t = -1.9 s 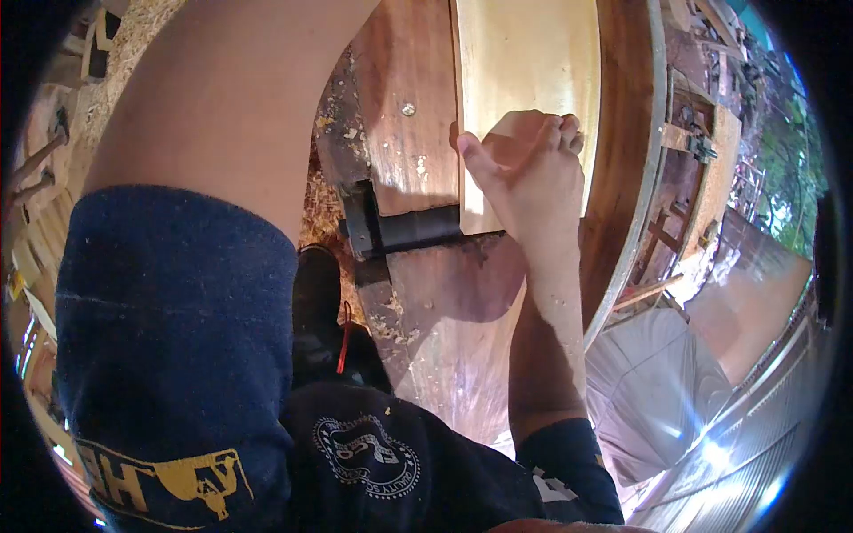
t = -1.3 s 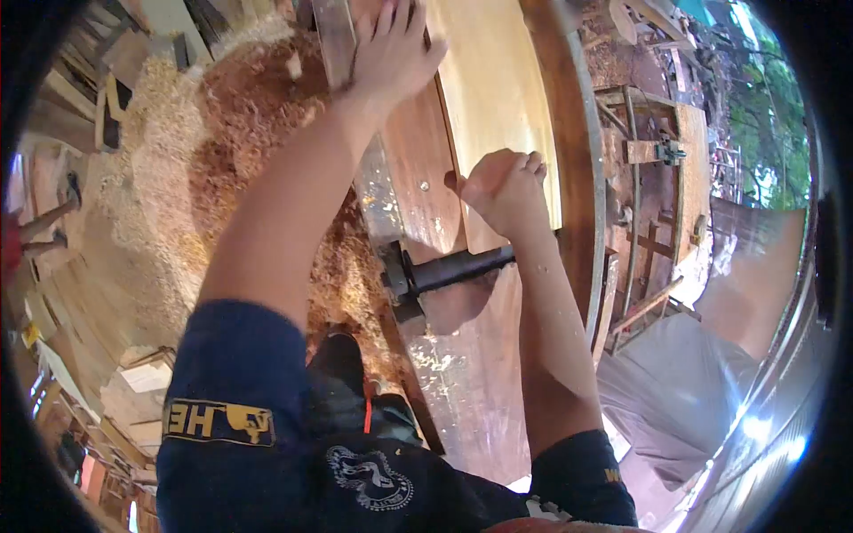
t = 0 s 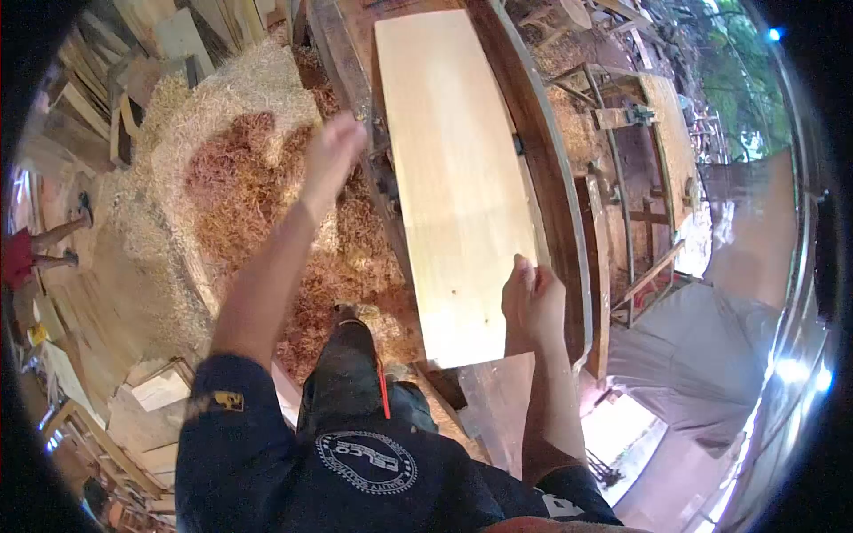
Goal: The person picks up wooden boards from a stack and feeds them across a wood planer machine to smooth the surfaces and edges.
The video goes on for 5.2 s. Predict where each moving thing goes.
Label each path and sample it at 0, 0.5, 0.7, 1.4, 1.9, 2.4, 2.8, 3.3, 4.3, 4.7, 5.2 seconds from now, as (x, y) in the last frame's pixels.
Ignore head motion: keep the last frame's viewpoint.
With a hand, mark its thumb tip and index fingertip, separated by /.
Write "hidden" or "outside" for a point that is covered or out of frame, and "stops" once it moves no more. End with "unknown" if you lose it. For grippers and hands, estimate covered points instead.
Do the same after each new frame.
pale wooden board: (456, 167) (424, 387) (472, 428) (529, 526) (521, 510) (538, 495) (533, 500) (533, 499) (584, 494) (598, 490) (614, 478)
left hand: (367, 127)/(365, 123) (415, 333)/(441, 352) (483, 396)/(495, 400) (586, 481)/(569, 487) (535, 474)/(545, 460) (550, 468)/(556, 456) (532, 478)/(536, 465) (538, 477)/(543, 458) (551, 514)/(569, 493) (556, 490)/(566, 461) (555, 473)/(568, 437)
right hand: (520, 262)/(527, 282) (501, 467)/(512, 460) (502, 473)/(514, 465) outside outside/(530, 529) (514, 528)/(528, 522) (517, 531)/(532, 525) outside/(531, 525) (538, 507)/(531, 495) (553, 531)/(560, 519) (544, 532)/(572, 523)

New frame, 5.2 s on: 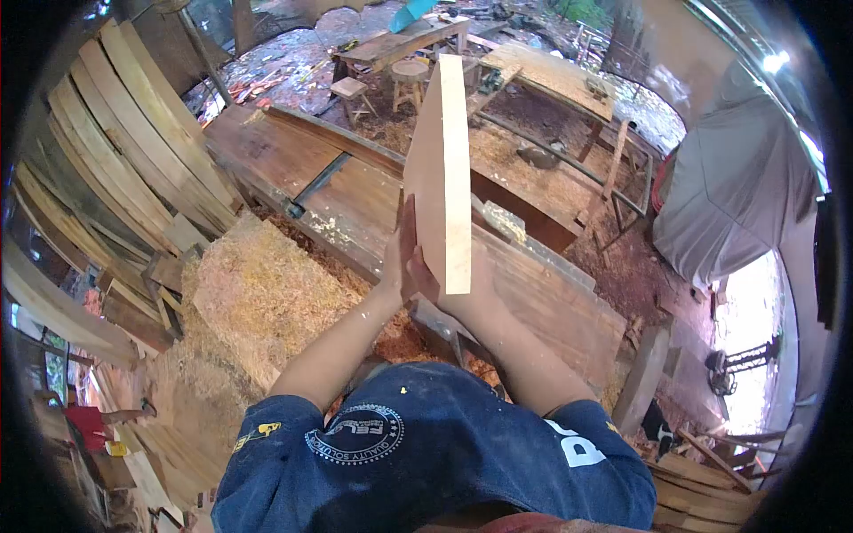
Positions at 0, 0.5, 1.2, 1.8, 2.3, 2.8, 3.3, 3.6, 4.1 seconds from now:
pale wooden board: (437, 173) (429, 224) (457, 258) (416, 215) (403, 211) (397, 204) (378, 194) (369, 187) (351, 179)
left hand: (419, 235)/(411, 210) (412, 232)/(415, 230) (423, 261)/(416, 260) (391, 200)/(381, 190) (383, 196)/(372, 186) (375, 190)/(366, 183) (360, 181)/(352, 174) (349, 176)/(343, 170) (334, 167)/(329, 161)
right hand: (413, 263)/(427, 227) (527, 319)/(539, 313) (539, 333)/(548, 336) (474, 268)/(481, 259) (445, 255)/(447, 244) (435, 248)/(437, 237) (414, 235)/(417, 225) (401, 227)/(405, 218) (379, 215)/(384, 206)

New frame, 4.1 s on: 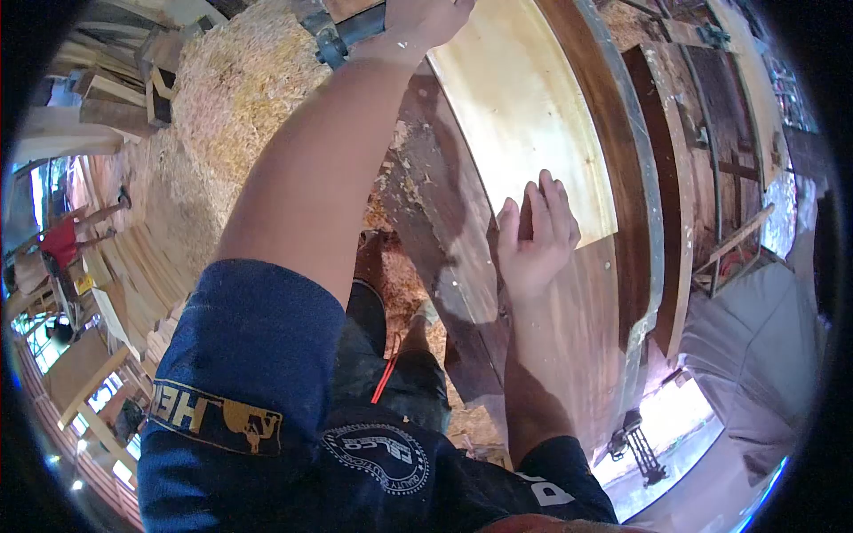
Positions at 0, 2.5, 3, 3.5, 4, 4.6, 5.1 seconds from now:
pale wooden board: (500, 60) hidden hidden outside outside outside outside

